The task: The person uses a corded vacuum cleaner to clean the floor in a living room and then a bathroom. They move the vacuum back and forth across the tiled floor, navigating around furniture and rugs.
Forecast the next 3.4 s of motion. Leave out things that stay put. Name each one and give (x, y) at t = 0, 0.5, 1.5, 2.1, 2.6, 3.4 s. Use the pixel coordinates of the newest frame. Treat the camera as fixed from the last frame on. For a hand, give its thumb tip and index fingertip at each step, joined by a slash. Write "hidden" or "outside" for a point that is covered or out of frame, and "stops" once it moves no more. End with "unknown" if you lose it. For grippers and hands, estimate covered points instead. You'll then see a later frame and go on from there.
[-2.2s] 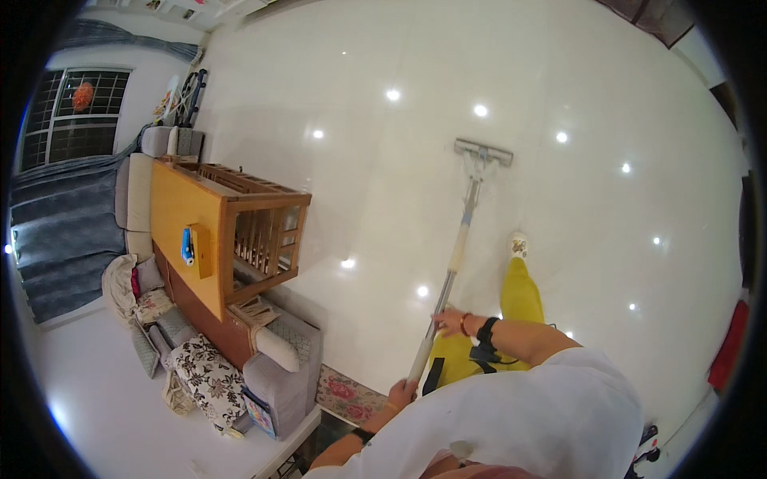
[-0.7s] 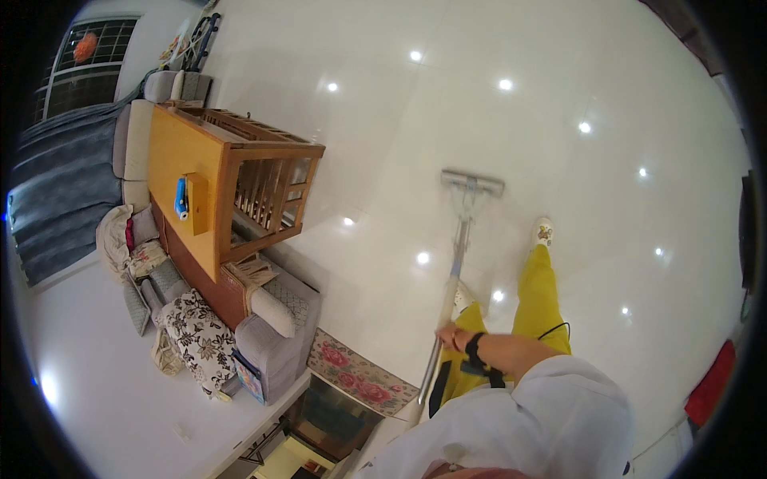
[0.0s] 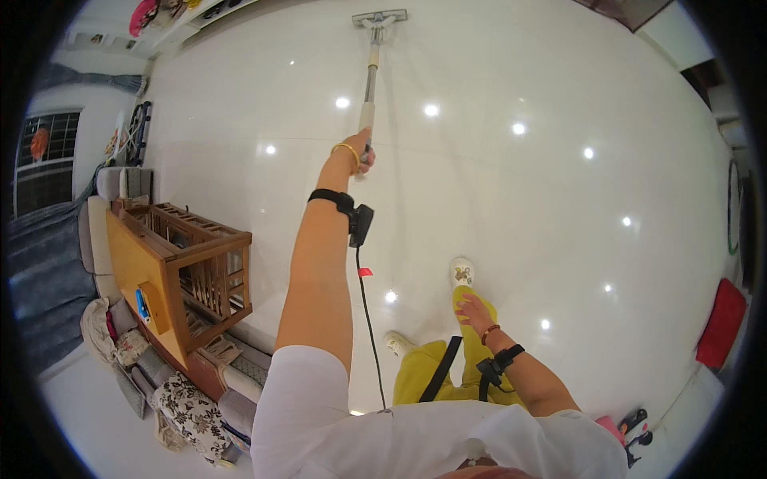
long-handled sponge mop: (373, 66) (392, 229) (440, 82) (509, 37) (465, 222) (424, 345)
left hand: (366, 130)/(369, 153) (363, 367)/(360, 369) (427, 204)/(416, 202) (483, 128)/(478, 127) (373, 349)/(367, 341) (339, 454)/(330, 443)
right hand: (461, 303)/(461, 295) (412, 336)/(413, 327) (426, 145)/(430, 140) (508, 254)/(500, 250) (438, 270)/(439, 260) (401, 346)/(402, 345)

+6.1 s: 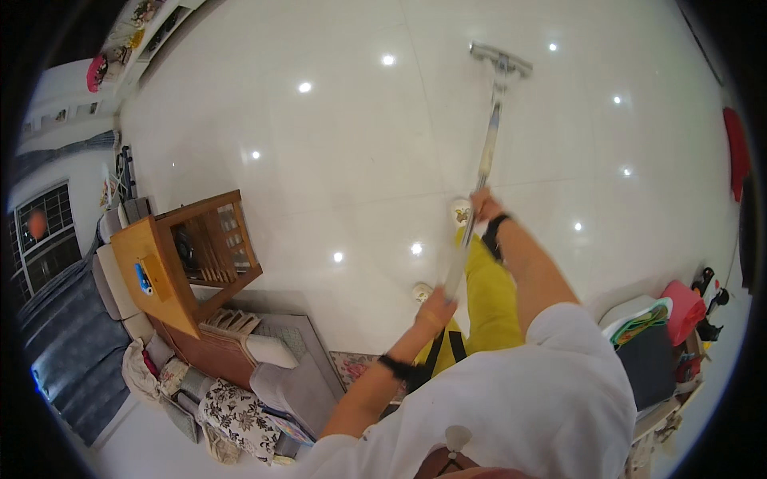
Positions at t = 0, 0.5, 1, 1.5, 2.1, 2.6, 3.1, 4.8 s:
long-handled sponge mop: (488, 156) (434, 294) (509, 113) (492, 213) (493, 237) (548, 103) (441, 296) (415, 320)
left hand: (457, 298)/(445, 290) (375, 418)/(369, 412) (479, 226)/(475, 245) (443, 340)/(436, 346) (431, 374)/(432, 387) (525, 207)/(524, 230) (390, 410)/(389, 421) (380, 434)/(378, 439)
right hand: (473, 191)/(474, 196) (404, 343)/(401, 349) (480, 152)/(486, 153) (456, 281)/(466, 270) (450, 300)/(452, 299) (525, 133)/(524, 148) (411, 361)/(411, 361) (399, 345)/(400, 348)

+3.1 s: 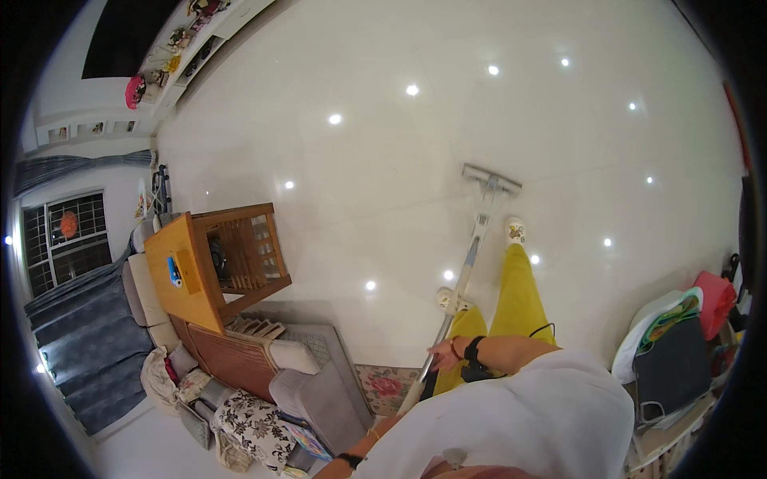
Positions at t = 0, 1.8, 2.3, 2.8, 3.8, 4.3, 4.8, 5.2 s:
long-handled sponge mop: (460, 285) (436, 312) (576, 117) (499, 268) (567, 207) (427, 319) (557, 293) (612, 300)
left hand: (406, 403)/(405, 416) (394, 432)/(392, 439) (555, 221)/(547, 236) (406, 377)/(392, 379) (487, 304)/(473, 310) (320, 406)/(311, 402) (464, 382)/(451, 384) (546, 382)/(533, 380)
right hand: (431, 354)/(431, 356) (419, 339)/(420, 343) (552, 143)/(552, 151) (458, 302)/(455, 317) (522, 236)/(521, 241) (368, 334)/(362, 343) (493, 317)/(499, 311) (570, 312)/(570, 313)

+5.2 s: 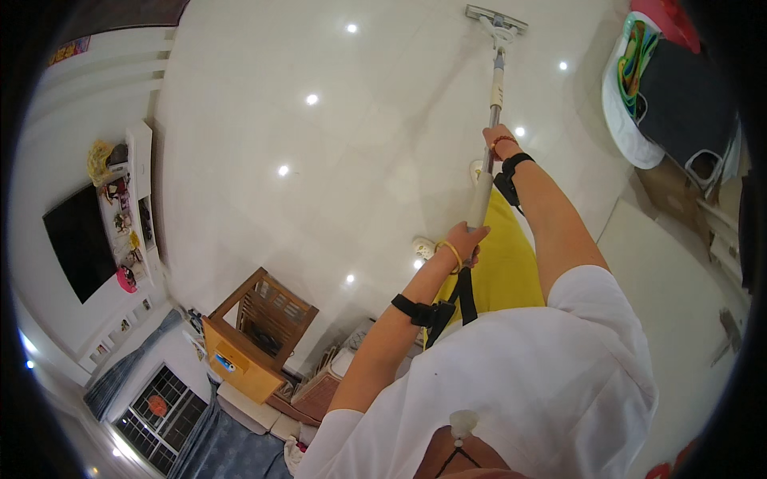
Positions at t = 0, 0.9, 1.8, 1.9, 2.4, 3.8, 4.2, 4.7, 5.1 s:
long-handled sponge mop: (497, 93) (418, 274) (545, 301) (533, 299) (431, 293) (232, 209) (230, 145) (309, 269) (333, 314)
left hand: (485, 231)/(475, 240) (369, 383)/(364, 387) (470, 352)/(454, 342) (451, 350)/(433, 340) (352, 349)/(336, 339) (218, 311)/(225, 320) (238, 223)/(248, 226) (337, 377)/(343, 379) (362, 422)/(363, 421)
right hand: (487, 145)/(492, 146) (386, 316)/(386, 315) (512, 293)/(505, 301) (498, 291)/(490, 300) (416, 269)/(408, 273) (266, 240)/(264, 231) (265, 148)/(275, 152) (348, 304)/(355, 302) (363, 345)/(373, 348)

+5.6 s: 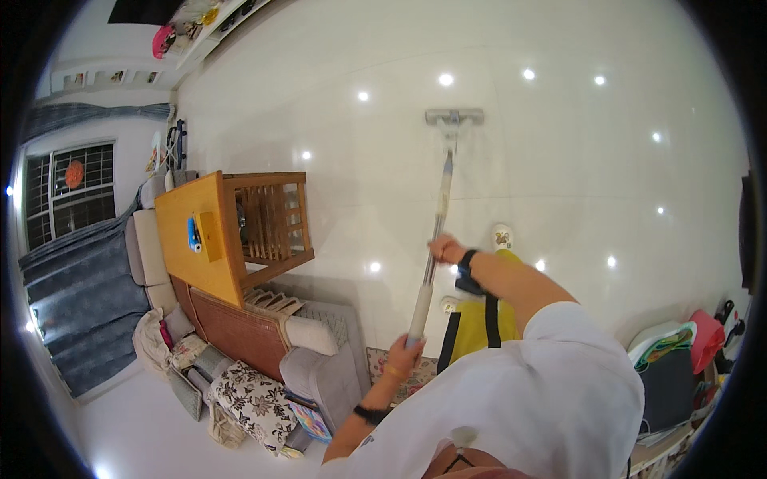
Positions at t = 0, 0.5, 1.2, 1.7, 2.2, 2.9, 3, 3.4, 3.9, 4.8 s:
long-handled sponge mop: (443, 198) (482, 117) (426, 309) (502, 133) (499, 216) (364, 333) (355, 323) (316, 279) (407, 377) (389, 355)
left hand: (424, 340)/(420, 341) (497, 240)/(488, 243) (384, 427)/(378, 421) (485, 264)/(471, 259) (456, 332)/(445, 326) (390, 437)/(387, 436) (391, 427)/(390, 426) (357, 354)/(361, 358) (449, 461)/(450, 462) (439, 436)/(437, 436)
right hand: (426, 248)/(436, 255) (481, 180)/(484, 180) (392, 369)/(395, 372) (489, 196)/(491, 188) (478, 256)/(475, 263) (380, 344)/(385, 347) (376, 335)/(381, 338) (343, 279)/(349, 280) (437, 394)/(446, 395) (419, 367)/(422, 368)

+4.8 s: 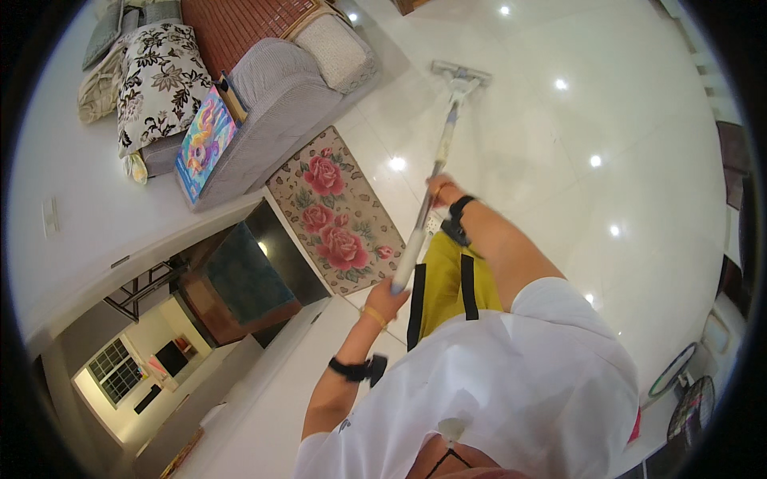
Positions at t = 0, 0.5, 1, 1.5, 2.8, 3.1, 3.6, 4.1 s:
long-handled sponge mop: (445, 144) (488, 138) (384, 258) (484, 133) (464, 163) (491, 147) (532, 85) (416, 228)
left hand: (410, 292)/(398, 289) (454, 273)/(449, 278) (306, 367)/(302, 358) (418, 252)/(411, 257) (408, 284)/(404, 292) (442, 269)/(440, 281) (510, 171)/(506, 181) (344, 339)/(342, 352)
right hand: (426, 191)/(429, 194) (470, 174)/(469, 179) (347, 290)/(346, 298) (443, 168)/(444, 178) (439, 192)/(431, 201) (455, 182)/(451, 188) (509, 118)/(511, 121) (368, 292)/(371, 301)

